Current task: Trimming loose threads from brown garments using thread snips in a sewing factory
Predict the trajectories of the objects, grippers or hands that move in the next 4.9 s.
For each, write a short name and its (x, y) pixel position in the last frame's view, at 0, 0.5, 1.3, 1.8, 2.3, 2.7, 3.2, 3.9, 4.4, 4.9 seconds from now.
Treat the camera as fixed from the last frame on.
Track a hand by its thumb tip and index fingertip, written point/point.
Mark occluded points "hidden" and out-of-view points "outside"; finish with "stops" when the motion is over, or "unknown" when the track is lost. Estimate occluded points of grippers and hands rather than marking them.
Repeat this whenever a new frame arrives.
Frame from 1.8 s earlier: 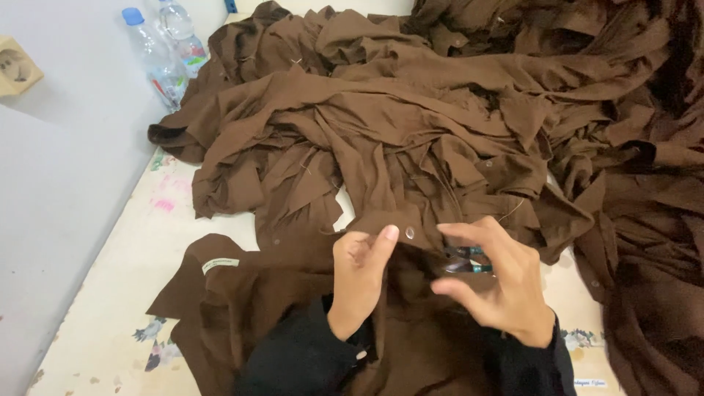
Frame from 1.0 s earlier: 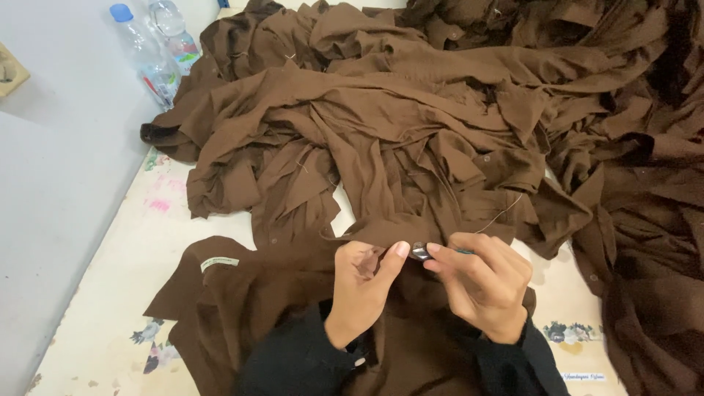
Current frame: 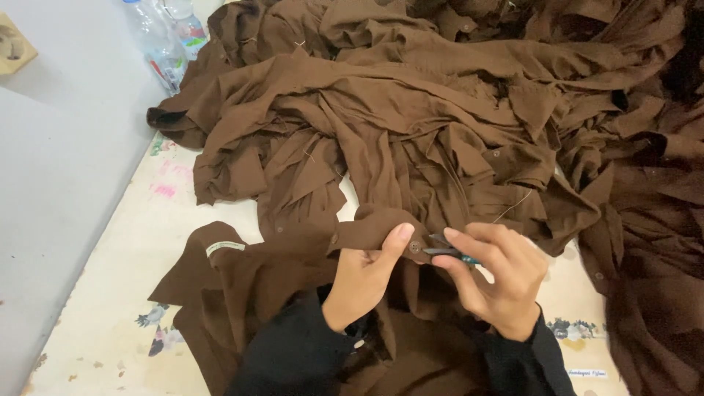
teal and black thread snips: (453, 252) (457, 259) (444, 246) (468, 245) (485, 248) (450, 268) (472, 285) (513, 217) (474, 316) hidden
brown button-up shirt: (363, 303) (360, 301) (361, 295) (371, 291) (364, 297) (362, 302) (362, 300) (379, 310) (359, 329) (382, 276)
left hand: (408, 223)/(408, 253) (386, 222)/(399, 224) (398, 218)/(400, 236) (331, 203)/(353, 204) (371, 207)/(376, 202) (347, 202)/(373, 202) (345, 197)/(368, 199) (328, 200)/(326, 214) (323, 281)/(333, 271) (177, 188)/(164, 196)
right hand: (435, 255)/(451, 234) (435, 256)/(440, 238) (429, 259)/(441, 239) (457, 236)/(447, 222) (466, 265)/(476, 224) (441, 281)/(448, 260) (445, 290)/(456, 251) (497, 212)/(483, 222) (469, 326)/(451, 288) unknown

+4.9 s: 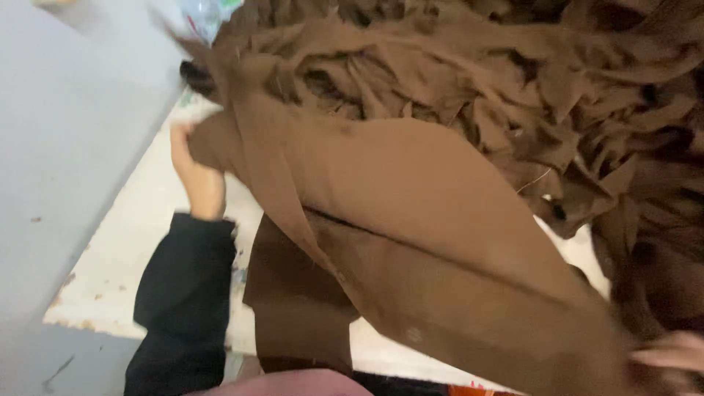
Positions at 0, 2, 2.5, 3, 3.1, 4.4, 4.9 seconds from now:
teal and black thread snips: hidden hidden hidden (450, 235) (434, 220) (539, 309) hidden
brown button-up shirt: (401, 101) (401, 101) (400, 154) (366, 159) (363, 174) (370, 274) (408, 154)
left hand: (210, 133)/(198, 139) (411, 296)/(420, 284) (392, 216)/(405, 208) (299, 305)/(302, 305) (292, 298)/(296, 298) (294, 238)/(262, 197) (198, 86)/(191, 78)

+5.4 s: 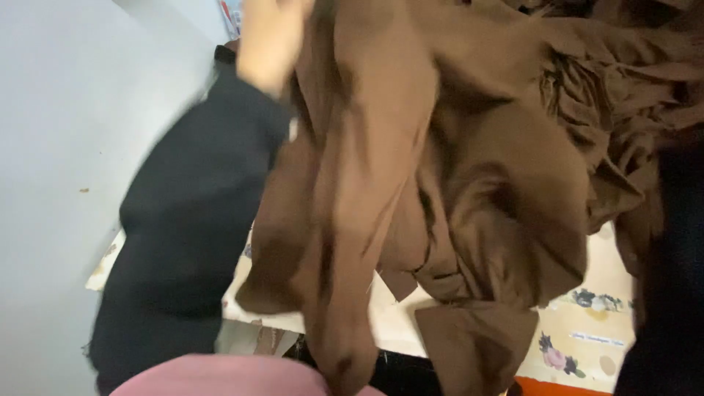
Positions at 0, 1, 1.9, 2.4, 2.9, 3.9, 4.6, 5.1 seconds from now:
teal and black thread snips: hidden (446, 197) (474, 284) (447, 275) (460, 253) (475, 271) (478, 258) (521, 254)
brown button-up shirt: (424, 176) (409, 169) (404, 175) (405, 168) (405, 166) (410, 161) (424, 160) (425, 162)
left hand: (311, 14)/outside (376, 199)/(377, 192) (408, 253)/(413, 246) (413, 257)/(421, 235) (419, 255)/(421, 248) (425, 256)/(431, 250) (425, 265)/(423, 274) (423, 271)/(413, 269)
right hand: (610, 134)/(586, 120) (443, 196)/(445, 181) (446, 273)/(442, 257) (433, 256)/(423, 250) (446, 260)/(462, 237) (450, 264)/(450, 253) (443, 253)/(448, 239) (493, 253)/(487, 257)

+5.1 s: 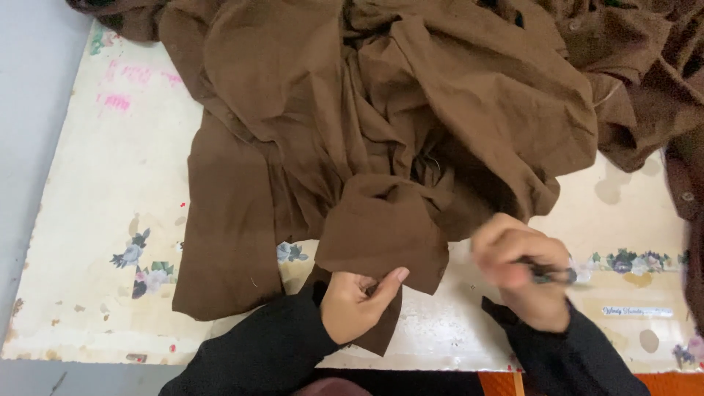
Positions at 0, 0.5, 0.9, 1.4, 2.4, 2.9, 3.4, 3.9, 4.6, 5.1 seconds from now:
teal and black thread snips: (543, 272) (537, 269) (470, 269) (487, 244) (629, 235) (510, 263) (618, 185) (552, 306) (485, 263) (473, 259)
brown button-up shirt: (380, 137) (382, 145) (380, 149) (377, 140) (347, 143) (346, 160) (348, 151) (360, 139) stops
left hand: (403, 275)/(391, 271) (413, 287)/(368, 310) (410, 289)/(409, 284) (411, 284)/(400, 289) (436, 258)/(440, 227) (418, 246)/(443, 210) (419, 250)/(431, 199) (400, 251)/(415, 247) (397, 255)/(431, 224) (396, 248)/(419, 230)
right hand: (498, 275)/(489, 271) (497, 264)/(483, 276) (439, 251)/(430, 258) (465, 238)/(459, 222) (541, 210)/(534, 224) (443, 214)/(446, 202) (597, 132)/(580, 147) (501, 298)/(465, 273) (476, 273)/(470, 230) (454, 274)/(468, 243)

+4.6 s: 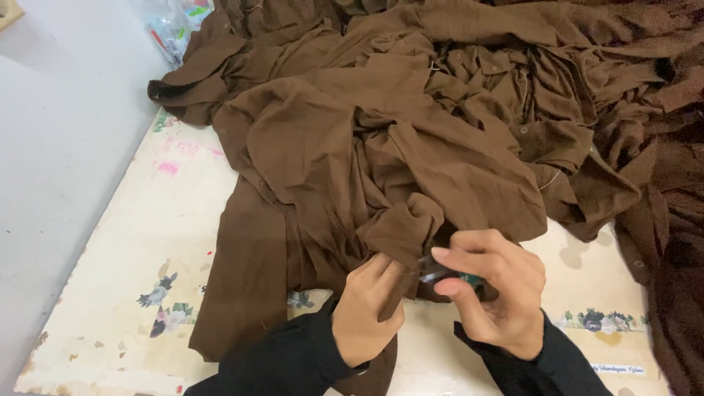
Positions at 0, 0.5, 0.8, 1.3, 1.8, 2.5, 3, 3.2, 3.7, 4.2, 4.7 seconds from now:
teal and black thread snips: (451, 275) (445, 275) (451, 271) (435, 306) (515, 264) (488, 288) (457, 261) (437, 260) (494, 280) (506, 257) (543, 261)
left hand: (393, 288)/(418, 261) (392, 283)/(409, 267) (392, 259)/(398, 265) (396, 283)/(393, 266) (415, 276)/(403, 235) (423, 283)/(431, 274) (408, 270)/(412, 270) (411, 275)/(413, 268) (424, 284)/(429, 276) (404, 260)/(410, 257) (405, 263)/(419, 260)
right hand: (445, 280)/(441, 253) (432, 287)/(440, 263) (432, 276)/(439, 258) (393, 333)/(429, 265) (474, 251)/(458, 257) (458, 258)/(440, 268) (442, 269)/(453, 244) (436, 267)/(438, 248) (452, 256)/(443, 267) (467, 276)/(489, 219) (489, 241)/(474, 269)

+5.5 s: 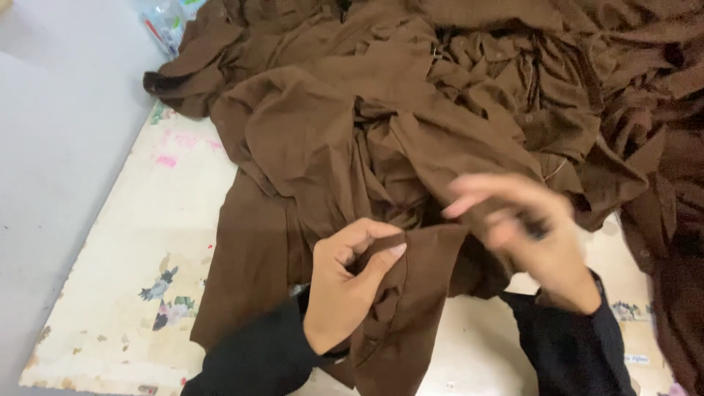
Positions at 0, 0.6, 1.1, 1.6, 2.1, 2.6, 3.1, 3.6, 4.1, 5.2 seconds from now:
teal and black thread snips: (531, 224) (569, 206) (558, 209) (556, 212) (492, 206) (555, 250) (503, 259) (514, 260) (491, 259) (491, 263)
left hand: (399, 239)/(404, 254) (384, 223)/(400, 228) (389, 279)/(402, 236) (427, 247)/(410, 241) (405, 288)/(411, 264) (413, 254)/(430, 191) (428, 260)/(421, 212) (438, 268)/(437, 270) (418, 259)/(423, 255) (424, 271)/(432, 260)
right hand: (490, 235)/(458, 191) (542, 186)/(526, 178) (567, 174)/(536, 120) (517, 202)/(498, 199) (449, 186)/(437, 181) (496, 226)/(492, 208) (449, 255)/(438, 259) (466, 236)/(459, 241) (466, 265)/(463, 237) (460, 273)/(464, 243)

